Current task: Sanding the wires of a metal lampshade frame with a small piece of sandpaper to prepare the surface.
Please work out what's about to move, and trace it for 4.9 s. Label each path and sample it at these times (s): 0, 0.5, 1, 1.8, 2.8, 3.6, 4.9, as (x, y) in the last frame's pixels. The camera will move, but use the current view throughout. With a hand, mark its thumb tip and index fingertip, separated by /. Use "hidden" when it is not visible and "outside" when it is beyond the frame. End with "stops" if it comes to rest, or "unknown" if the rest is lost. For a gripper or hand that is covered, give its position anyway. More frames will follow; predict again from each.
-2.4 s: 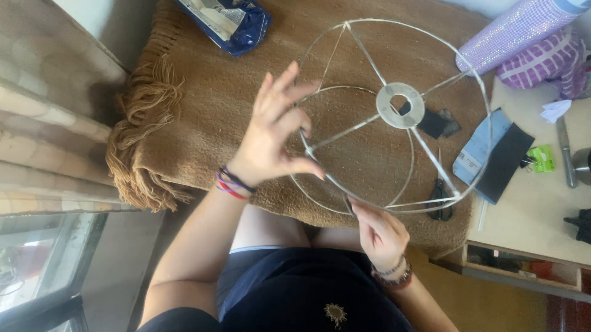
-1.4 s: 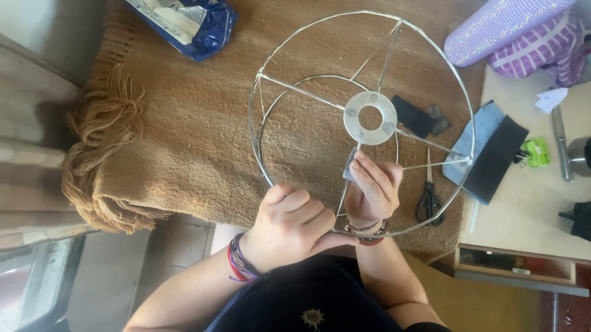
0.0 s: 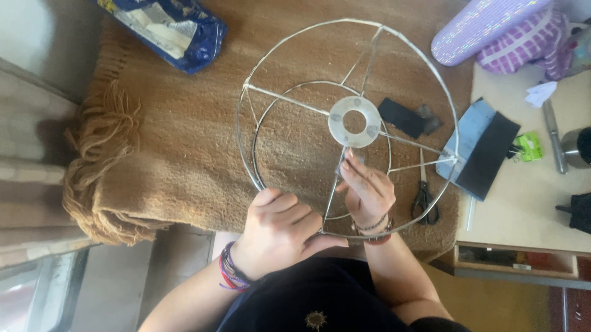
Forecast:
small folded blue-grey sandpaper piece: (349, 163) (330, 166) (333, 170) (350, 166) (340, 181) (341, 169) (337, 166)
left hand: (349, 242)/(303, 234) (350, 243)/(304, 236) (352, 246)/(305, 236) (331, 155)/(326, 145) (338, 216)/(309, 223) (335, 218)/(304, 226) (334, 218)/(305, 229)
right hand: (342, 169)/(343, 167) (350, 174)/(331, 165) (351, 181)/(335, 169) (351, 155)/(366, 130) (342, 164)/(340, 182) (342, 151)/(339, 171) (331, 148)/(332, 166)

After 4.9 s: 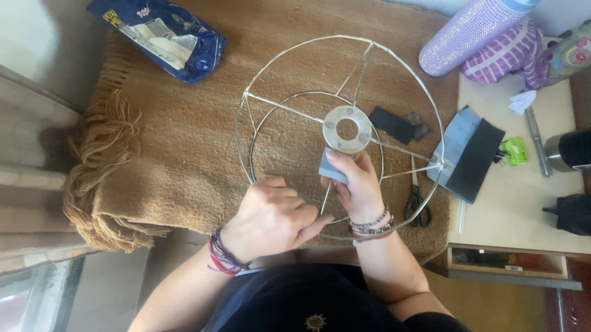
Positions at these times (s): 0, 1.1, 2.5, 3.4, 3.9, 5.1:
metal wire lampshade frame: (340, 136) (342, 138) (347, 140) (246, 148) (248, 144) (276, 118)
small folded blue-grey sandpaper piece: (332, 167) (340, 169) (352, 181) (299, 219) hidden (315, 184)
left hand: (330, 213)/(302, 224) (329, 213)/(301, 226) (250, 103)/(263, 111) (341, 183)/(289, 191) (338, 176)/(293, 183) (319, 228)/(299, 204)
right hand: (326, 150)/(327, 167) (336, 157)/(356, 192) (352, 172)/(355, 206) (297, 204)/(312, 226) (295, 195)/(308, 213) (312, 169)/(318, 178)

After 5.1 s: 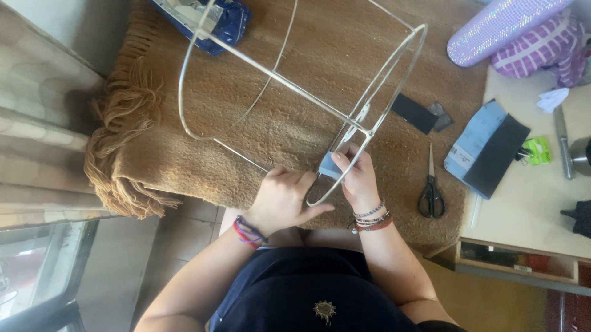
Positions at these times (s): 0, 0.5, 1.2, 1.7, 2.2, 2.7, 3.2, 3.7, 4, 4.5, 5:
metal wire lampshade frame: (300, 92) (300, 83) (300, 82) (304, 78) (341, 116) (346, 118) (346, 118) (345, 113) (343, 113) (338, 111) (338, 112)
small folded blue-grey sandpaper piece: (331, 166) (323, 162) (325, 155) (339, 169) (363, 159) (351, 155) (349, 151) (342, 145) (340, 143) (360, 145) (355, 140)
left hand: (334, 207)/(315, 182) (314, 192)/(293, 201) (302, 189)/(288, 200) (296, 185)/(283, 204) (323, 191)/(330, 208) (340, 145)/(338, 165) (328, 153)/(343, 166) (349, 177)/(356, 198) (349, 178)/(355, 196) (345, 175)/(352, 193) (344, 174)/(346, 192)
right hand: (329, 150)/(334, 159) (328, 144)/(336, 173) (332, 141)/(331, 168) (346, 158)/(341, 176) (376, 151)/(382, 175) (353, 146)/(368, 163) (365, 155)/(346, 152) (365, 142)/(333, 141) (364, 149)/(342, 146) (390, 141)/(360, 149) (379, 142)/(359, 140)

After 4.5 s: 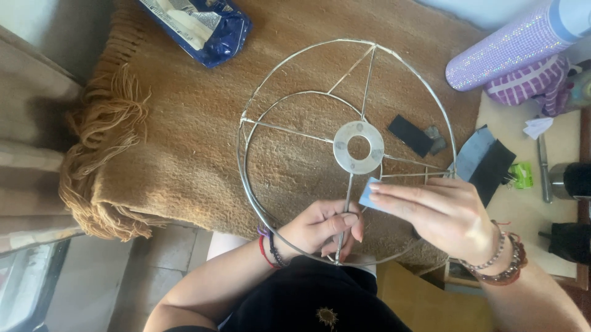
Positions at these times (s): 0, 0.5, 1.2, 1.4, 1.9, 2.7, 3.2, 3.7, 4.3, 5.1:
small folded blue-grey sandpaper piece: (372, 194) (365, 184) (351, 188) (345, 187) (342, 188) (378, 205) (337, 184) (359, 186) (360, 189) (333, 172)
left hand: (353, 219)/(358, 236) (351, 218)/(352, 235) (352, 221)/(350, 236) (354, 221)/(353, 237) (354, 222)/(353, 236) (265, 226)/(264, 210) (358, 251)/(325, 235) stops
right hand: (404, 193)/(372, 198) (389, 188)/(370, 186) (372, 191)/(349, 193) (373, 190)/(345, 193) (371, 189)/(342, 190) (378, 204)/(374, 208) (328, 185)/(337, 183) (360, 177)/(363, 183) (360, 183)/(357, 182) (337, 174)/(338, 182)

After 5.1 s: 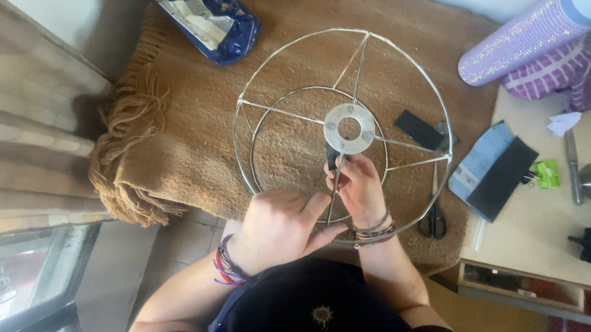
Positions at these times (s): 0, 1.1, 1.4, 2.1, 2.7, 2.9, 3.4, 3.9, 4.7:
metal wire lampshade frame: (342, 135) (351, 133) (352, 133) (364, 86) (340, 108) (340, 118) (349, 132) (356, 131) (375, 124)
small folded blue-grey sandpaper piece: (331, 158) (374, 166) (356, 169) (473, 241) (345, 196) (332, 173) (289, 171) (293, 158) (332, 152)
left hand: (346, 226)/(316, 210) (341, 217)/(317, 217) (340, 216)/(312, 224) (284, 143)/(301, 157) (276, 179)/(282, 168) (280, 215)/(279, 171) (292, 199)/(290, 185) (292, 199)/(292, 187) (299, 200)/(293, 182)
right hand: (336, 160)/(336, 167) (371, 172)/(381, 176) (358, 176)/(360, 182) (470, 250)/(468, 284) (348, 202)/(348, 202) (335, 177)/(337, 173) (299, 174)/(284, 170) (305, 158)/(289, 151) (340, 150)/(327, 144)

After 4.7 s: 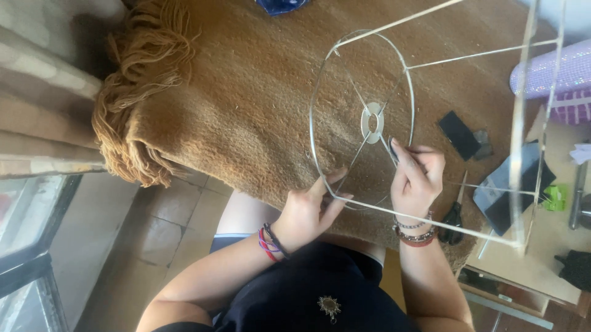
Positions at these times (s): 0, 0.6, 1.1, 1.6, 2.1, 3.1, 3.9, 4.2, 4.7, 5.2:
metal wire lampshade frame: (429, 124) (427, 143) (403, 136) (458, 156) (506, 181) (509, 177) (468, 151) (467, 153) (435, 132) (435, 124)
small folded blue-grey sandpaper piece: (393, 152) (365, 159) (330, 167) (405, 161) (385, 190) (396, 177) (369, 197) (366, 192) (381, 151) (348, 168)
left hand: (347, 199)/(344, 177) (356, 224)/(354, 220) (320, 206)/(320, 202) (359, 225)/(358, 217) (390, 248)/(384, 241) (389, 244)/(382, 241) (374, 236)/(370, 232) (371, 235)/(369, 232) (346, 213)/(346, 215) (343, 200)/(345, 204)
right hand: (402, 152)/(390, 142) (377, 163)/(364, 153) (339, 170)/(321, 163) (405, 163)/(400, 155) (393, 182)/(383, 182) (406, 164)/(388, 162) (382, 199)/(362, 188) (376, 196)/(360, 188) (383, 157)/(380, 153) (362, 173)/(341, 163)

